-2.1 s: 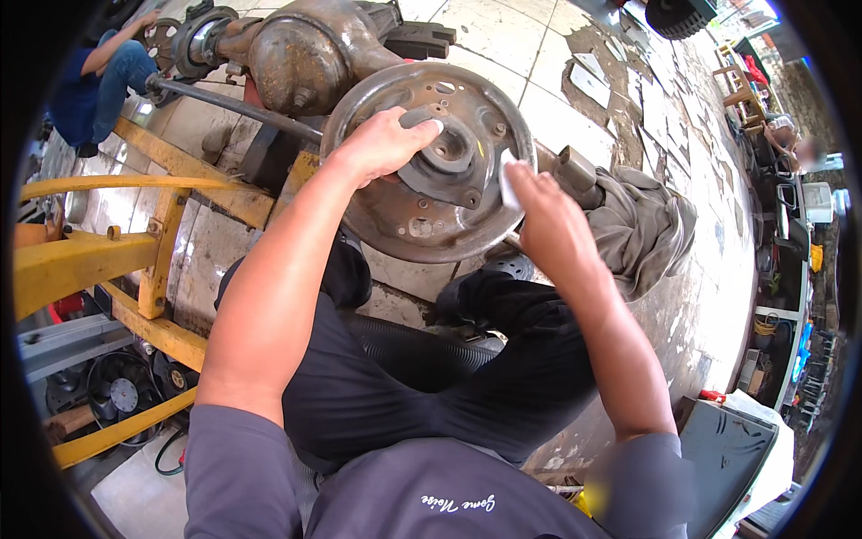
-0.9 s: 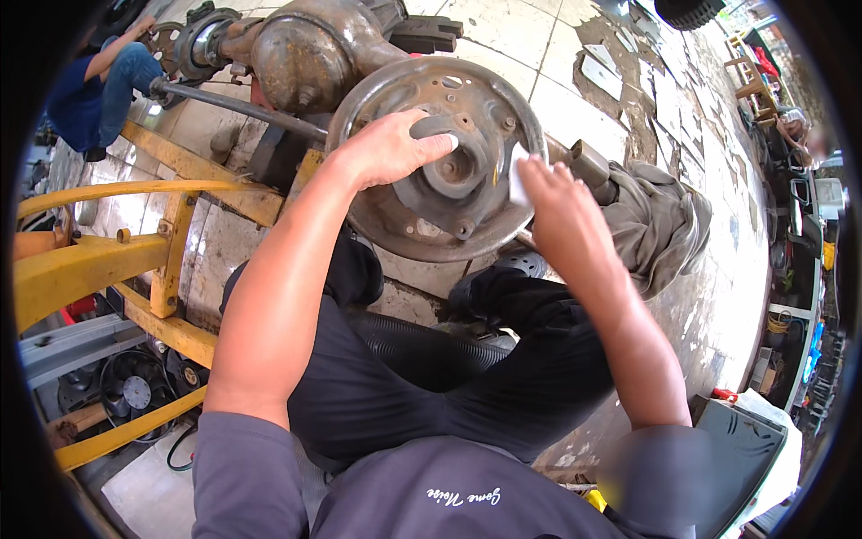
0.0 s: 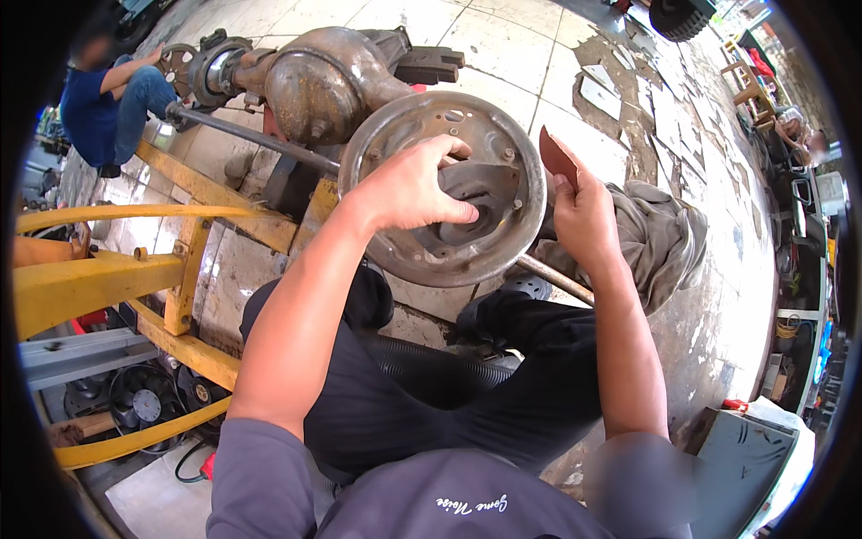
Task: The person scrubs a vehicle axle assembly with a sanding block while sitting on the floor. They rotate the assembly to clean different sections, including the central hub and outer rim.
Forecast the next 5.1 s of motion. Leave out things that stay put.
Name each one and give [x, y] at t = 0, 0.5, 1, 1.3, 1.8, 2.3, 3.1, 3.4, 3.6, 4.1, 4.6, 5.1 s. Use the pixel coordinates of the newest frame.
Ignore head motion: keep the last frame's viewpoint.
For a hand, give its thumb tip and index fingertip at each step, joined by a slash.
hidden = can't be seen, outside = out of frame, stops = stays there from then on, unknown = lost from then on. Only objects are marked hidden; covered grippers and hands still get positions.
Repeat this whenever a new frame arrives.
reddish-brown folded sandpaper: [556, 159] [517, 173] [541, 177] [517, 199] [501, 208] [472, 183] [485, 181] [500, 178] [492, 186] [497, 177] [505, 207] [487, 210]
flanged metal hub collar: [471, 202] [482, 194] [488, 234] [482, 234] [451, 233] [444, 216] [443, 214] [451, 217] [452, 217] [456, 221] [446, 210] [449, 212]
left hand: [471, 216]/[462, 154] [484, 223]/[466, 169] [471, 262]/[501, 213] [457, 245]/[482, 187] [444, 217]/[438, 177] [421, 179]/[448, 184] [415, 180]/[443, 176] [433, 188]/[451, 167] [436, 163]/[467, 163] [448, 166]/[470, 164] [428, 156]/[436, 163] [435, 153]/[436, 171]
right hand: [560, 181]/[551, 138] [543, 200]/[514, 156] [547, 193]/[535, 171] [524, 212]/[508, 199] [502, 213]/[484, 194] [487, 221]/[475, 161] [505, 211]/[486, 160] [504, 199]/[497, 158] [485, 206]/[475, 176] [489, 169]/[482, 161] [500, 187]/[489, 181] [482, 202]/[475, 197]

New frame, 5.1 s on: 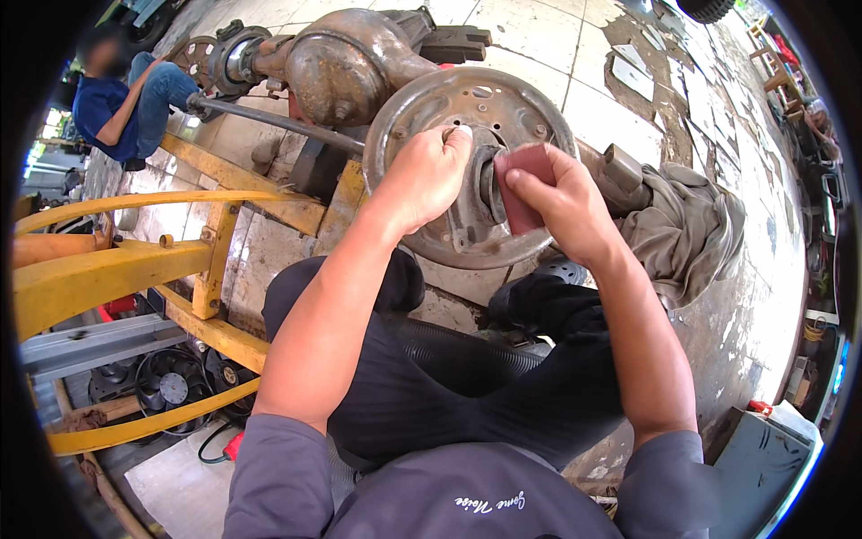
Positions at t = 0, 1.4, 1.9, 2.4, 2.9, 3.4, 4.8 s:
reddish-brown folded sandpaper: [521, 187] [496, 222] [503, 230] [529, 236] [558, 194] [488, 214] [495, 211]
flanged metal hub collar: [482, 189] [488, 174] [488, 173] [484, 175] [476, 161] [472, 155] [482, 160]
left hand: [465, 126]/[467, 147] [460, 115]/[450, 147] [460, 115]/[446, 150] [441, 116]/[447, 152] [438, 107]/[447, 131] [431, 107]/[440, 124] [439, 109]/[435, 114]
right hand: [516, 179]/[509, 173] [490, 228]/[495, 217] [503, 239]/[504, 234] [522, 237]/[519, 230] [549, 201]/[545, 189] [491, 212]/[482, 201] [498, 218]/[489, 203]

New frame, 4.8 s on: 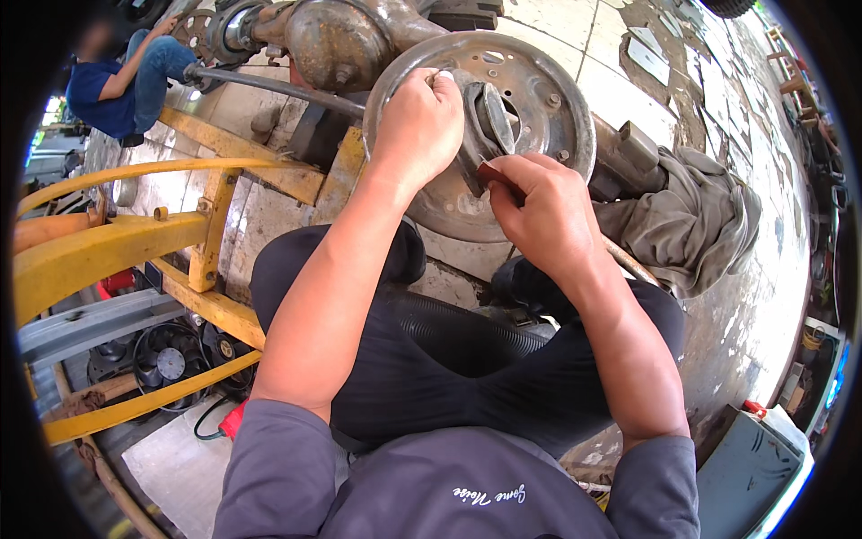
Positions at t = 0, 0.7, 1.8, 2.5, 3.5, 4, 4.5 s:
reddish-brown folded sandpaper: [500, 181] [524, 181] [495, 177] [509, 189] [514, 179] [534, 198] [517, 213]
flanged metal hub collar: [486, 127] [487, 129] [480, 124] [463, 129] [466, 139] [474, 139] [478, 136]
left hand: [441, 71]/[437, 79] [442, 71]/[434, 73] [432, 71]/[431, 76] [424, 74]/[427, 84] [465, 110]/[404, 113] [459, 111]/[410, 121] [460, 110]/[411, 123]
right hand: [502, 188]/[494, 172] [513, 194]/[509, 175] [497, 187]/[488, 171] [505, 203]/[500, 190] [511, 188]/[512, 178] [524, 192]/[529, 188] [509, 200]/[515, 196]

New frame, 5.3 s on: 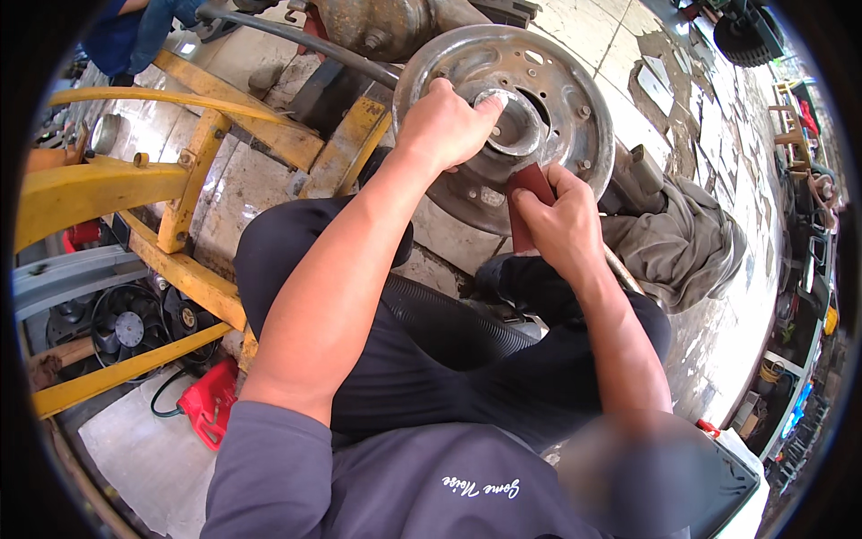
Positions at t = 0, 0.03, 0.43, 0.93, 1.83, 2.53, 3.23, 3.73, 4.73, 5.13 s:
reddish-brown folded sandpaper: [528, 201] [527, 202] [540, 215] [542, 199] [538, 200] [541, 176] [525, 239] [546, 215] [571, 214] [547, 210]
right hand: [526, 194]/[528, 193] [525, 193]/[527, 193] [534, 201]/[532, 198] [535, 184]/[532, 185] [537, 193]/[536, 192] [539, 181]/[536, 167] [523, 215]/[523, 210] [547, 189]/[547, 188] [568, 192]/[567, 188] [540, 189]/[537, 186]

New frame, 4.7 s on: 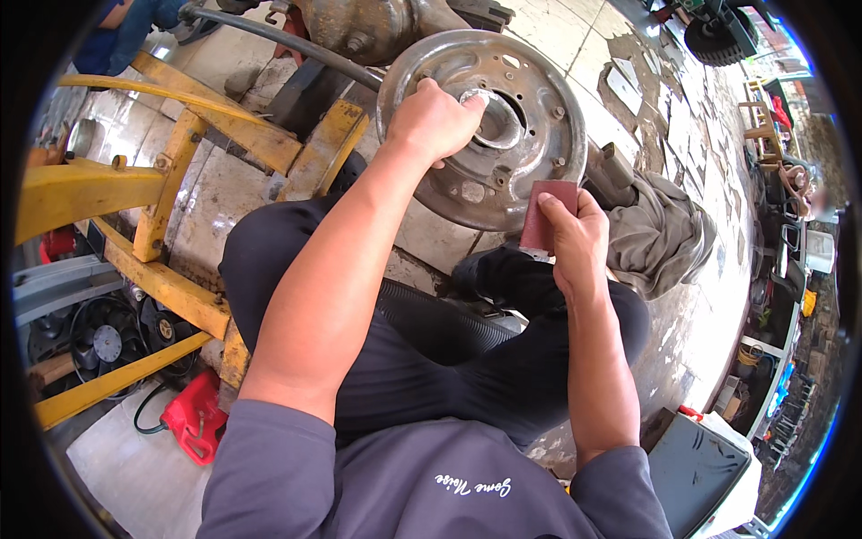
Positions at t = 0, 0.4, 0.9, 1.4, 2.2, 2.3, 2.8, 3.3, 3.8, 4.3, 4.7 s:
reddish-brown folded sandpaper: [547, 214] [524, 212] [522, 203] [534, 208] [520, 212] [530, 215] [607, 200] [606, 193] [528, 148] [533, 156] [531, 163]
flanged metal hub collar: [490, 127] [491, 127] [490, 126] [492, 127] [484, 128] [487, 128] [552, 129] [520, 119] [473, 115] stops
left hand: [481, 98]/[424, 97] [483, 100]/[424, 100] [484, 101]/[424, 100] [484, 102]/[423, 98] [479, 103]/[421, 99] [483, 102]/[425, 91] [535, 144]/[531, 87] [523, 116]/[481, 66] [468, 99]/[413, 78] [471, 98]/[421, 83] [471, 99]/[421, 80]
right hand: [544, 194]/[542, 190] [517, 191]/[513, 189] [516, 189]/[512, 185] [523, 191]/[518, 186] [514, 197]/[509, 196] [529, 196]/[525, 193] [611, 181]/[606, 175] [609, 174]/[600, 166] [531, 153]/[523, 142] [540, 161]/[526, 153] [536, 168]/[528, 158]

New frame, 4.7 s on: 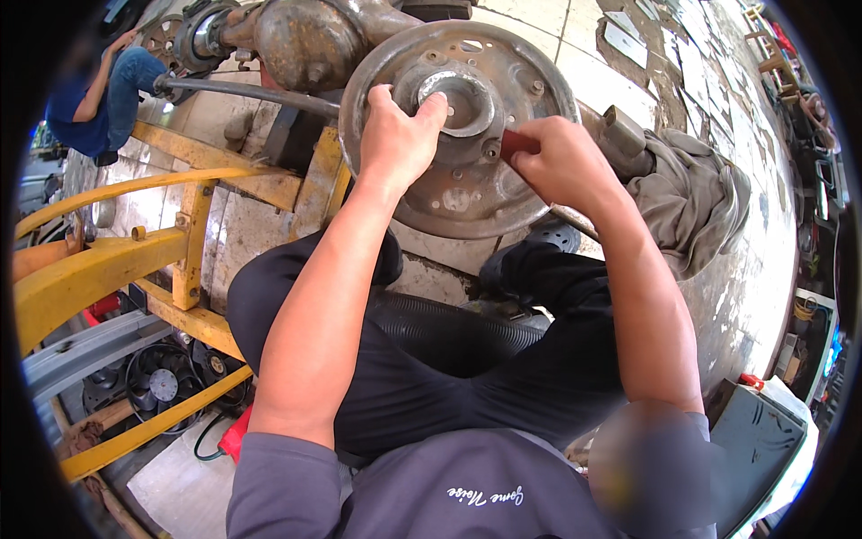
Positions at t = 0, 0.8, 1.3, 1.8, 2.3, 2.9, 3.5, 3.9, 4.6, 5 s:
reddish-brown folded sandpaper: [519, 151] [508, 168] [507, 165] [513, 179] [511, 163] [514, 166] [516, 175] [522, 160] [507, 161] [505, 159]
right hand: [524, 156]/[516, 146] [496, 158]/[500, 160] [498, 156]/[504, 158] [510, 171]/[511, 168] [506, 156]/[513, 155] [508, 159]/[516, 160] [515, 172]/[519, 172] [518, 165]/[516, 157] [509, 167]/[499, 159] [508, 165]/[499, 155]

